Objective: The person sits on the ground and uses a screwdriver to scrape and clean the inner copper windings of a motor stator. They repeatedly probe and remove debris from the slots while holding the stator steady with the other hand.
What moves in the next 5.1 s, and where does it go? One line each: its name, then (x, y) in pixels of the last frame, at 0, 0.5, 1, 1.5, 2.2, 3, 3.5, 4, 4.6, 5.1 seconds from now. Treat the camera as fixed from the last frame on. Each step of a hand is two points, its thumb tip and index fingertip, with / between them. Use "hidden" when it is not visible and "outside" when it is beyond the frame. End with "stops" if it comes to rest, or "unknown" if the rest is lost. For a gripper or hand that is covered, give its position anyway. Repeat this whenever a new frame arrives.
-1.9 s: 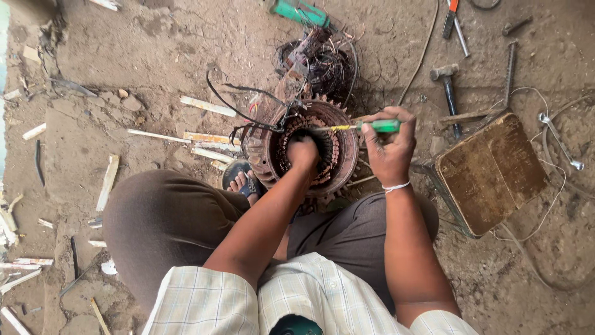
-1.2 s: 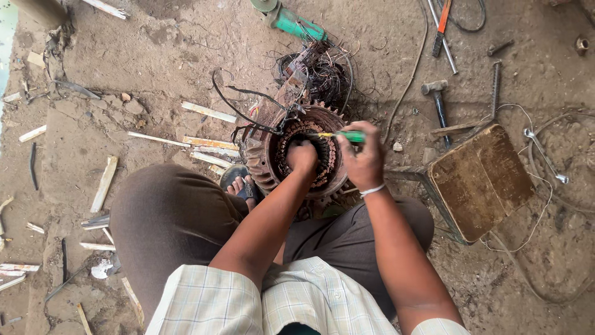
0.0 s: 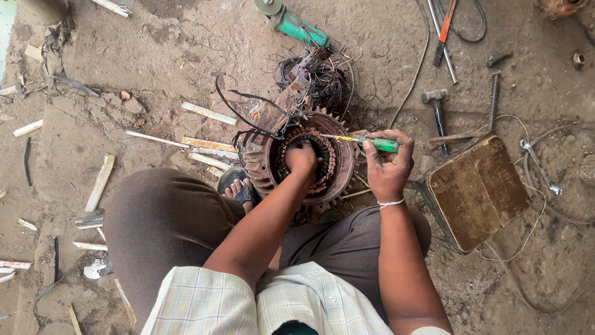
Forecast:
green-handled screwdriver: (351, 140) (342, 142) (354, 149) (357, 137) (293, 169) (283, 162) (285, 161) (280, 130) (368, 158) (389, 155)
left hand: (307, 138)/(310, 142) (309, 138)/(312, 144) (309, 140)/(312, 145) (308, 138)/(312, 143) (293, 181)/(294, 177) (279, 180)/(275, 165) (284, 175)/(278, 165) (269, 120)/(255, 130) (335, 198)/(349, 157) (295, 145)/(298, 140)
right hand: (367, 142)/(386, 133) (355, 145)/(373, 142) (379, 151)/(395, 153) (383, 134)/(398, 131) (291, 216)/(295, 195) (342, 179)/(345, 173) (348, 173)/(350, 168) (351, 169)/(353, 166) (367, 163)/(336, 160) (382, 154)/(366, 160)

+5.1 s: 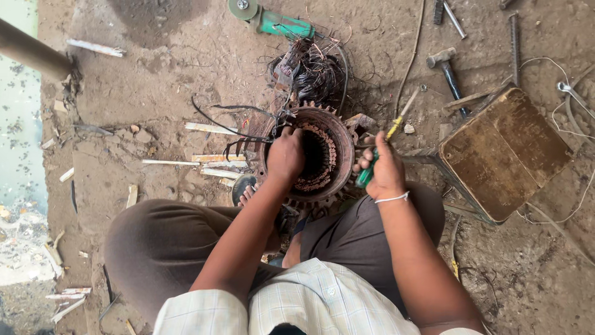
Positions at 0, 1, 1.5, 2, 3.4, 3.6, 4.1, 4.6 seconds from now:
green-handled screwdriver: (390, 132) (389, 134) (385, 133) (380, 132) (335, 163) (332, 168) (322, 171) (347, 148)
left hand: (295, 142)/(298, 135) (296, 144)/(297, 143) (305, 139)/(296, 146) (299, 146)/(301, 146) (317, 164)/(315, 168) (314, 161)/(311, 165) (304, 161)/(299, 158) (307, 163)/(301, 161)
right hand: (383, 133)/(368, 143) (378, 133)/(366, 142) (373, 134)/(362, 143) (370, 137)/(361, 144) (346, 181)/(342, 169) (343, 183)/(336, 171) (322, 184)/(321, 172) (357, 159)/(354, 147)

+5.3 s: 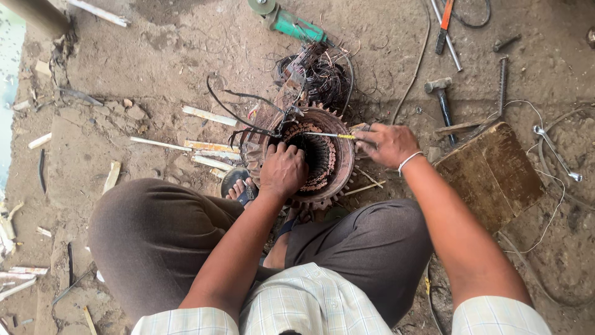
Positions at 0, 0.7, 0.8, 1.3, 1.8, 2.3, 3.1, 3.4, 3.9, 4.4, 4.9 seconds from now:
green-handled screwdriver: (346, 137) (351, 153) (353, 148) (347, 156) (341, 165) (341, 164) (344, 159) (342, 158) (344, 157) stops
left hand: (304, 163)/(298, 159) (299, 138)/(295, 151) (299, 142)/(294, 148) (298, 137)/(295, 140) (294, 145)/(293, 142) (305, 165)/(299, 171) (307, 145)/(310, 148) (305, 134)/(308, 143) (304, 141)/(306, 145) (308, 163)/(298, 128) (304, 160)/(298, 130)
right hand: (359, 147)/(358, 137) (355, 168)/(355, 160) (357, 165)/(358, 156) (353, 175)/(355, 163) (348, 179)/(350, 166) (350, 182)/(350, 172) (350, 175)/(352, 162) (349, 174)/(351, 162) (350, 174)/(353, 161) stops

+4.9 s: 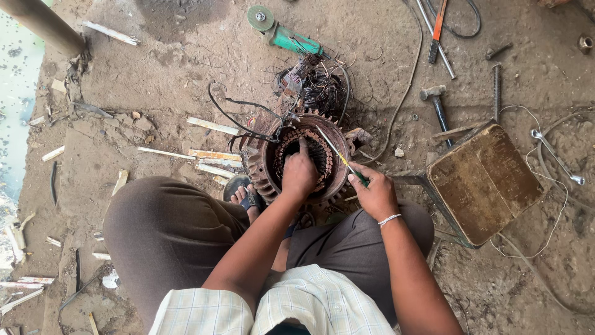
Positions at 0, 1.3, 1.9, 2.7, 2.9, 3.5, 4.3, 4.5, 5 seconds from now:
green-handled screwdriver: (344, 160) (343, 160) (337, 167) (335, 164) (336, 163) (338, 164) (328, 176) (339, 165) (336, 164)
left hand: (303, 165)/(297, 137) (304, 140)/(309, 145) (306, 142)/(309, 144) (310, 153)/(311, 153) (286, 137)/(287, 131) (238, 121)/(237, 118) stops
right hand: (350, 176)/(352, 163) (350, 176)/(352, 164) (345, 181)/(346, 169) (345, 180)/(345, 168) (344, 179)/(346, 168) (346, 180)/(348, 169) (340, 193)/(339, 185) (349, 182)/(350, 171) (345, 182)/(345, 170)

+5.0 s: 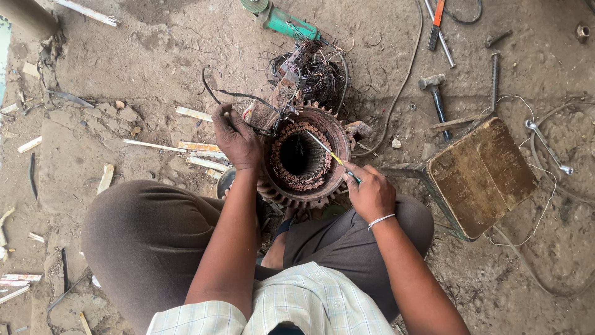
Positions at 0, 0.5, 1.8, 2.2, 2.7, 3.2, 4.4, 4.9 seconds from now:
green-handled screwdriver: (336, 158) (335, 158) (338, 162) (338, 161) (339, 160) (339, 160) (336, 146) (324, 121)
left hand: (233, 111)/(230, 106) (232, 110)/(229, 106) (308, 158)/(291, 131) (308, 162)/(292, 132) (307, 165)/(297, 134) (311, 168)/(301, 135) (307, 169)/(304, 170) (310, 173)/(311, 171)
right hand: (345, 177)/(345, 164) (345, 178)/(344, 164) (346, 177)/(347, 166) (347, 176)/(349, 167) (347, 176)/(350, 166) (348, 177)/(349, 165) (348, 159)/(344, 150) (332, 125)/(340, 109)

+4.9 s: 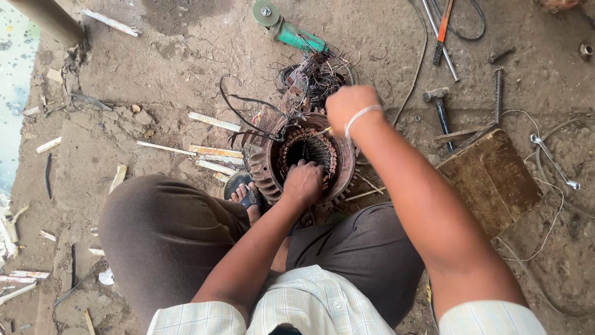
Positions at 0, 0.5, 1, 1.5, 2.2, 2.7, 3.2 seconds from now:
green-handled screwdriver: (329, 128) (346, 118) (363, 153) (352, 157) (351, 161) (350, 159) (345, 161)
left hand: (315, 179)/(316, 177) (322, 158)/(317, 154) (315, 139)/(319, 145) (312, 141)/(312, 145) (314, 141)/(314, 150) (313, 137)/(311, 147) (313, 143)/(312, 146)
right hand: (337, 132)/(345, 117) (357, 116)/(357, 113) (365, 159)/(369, 150) (362, 171)/(364, 160) (359, 173)/(362, 165) (360, 172)/(362, 163) (355, 176)/(356, 160)

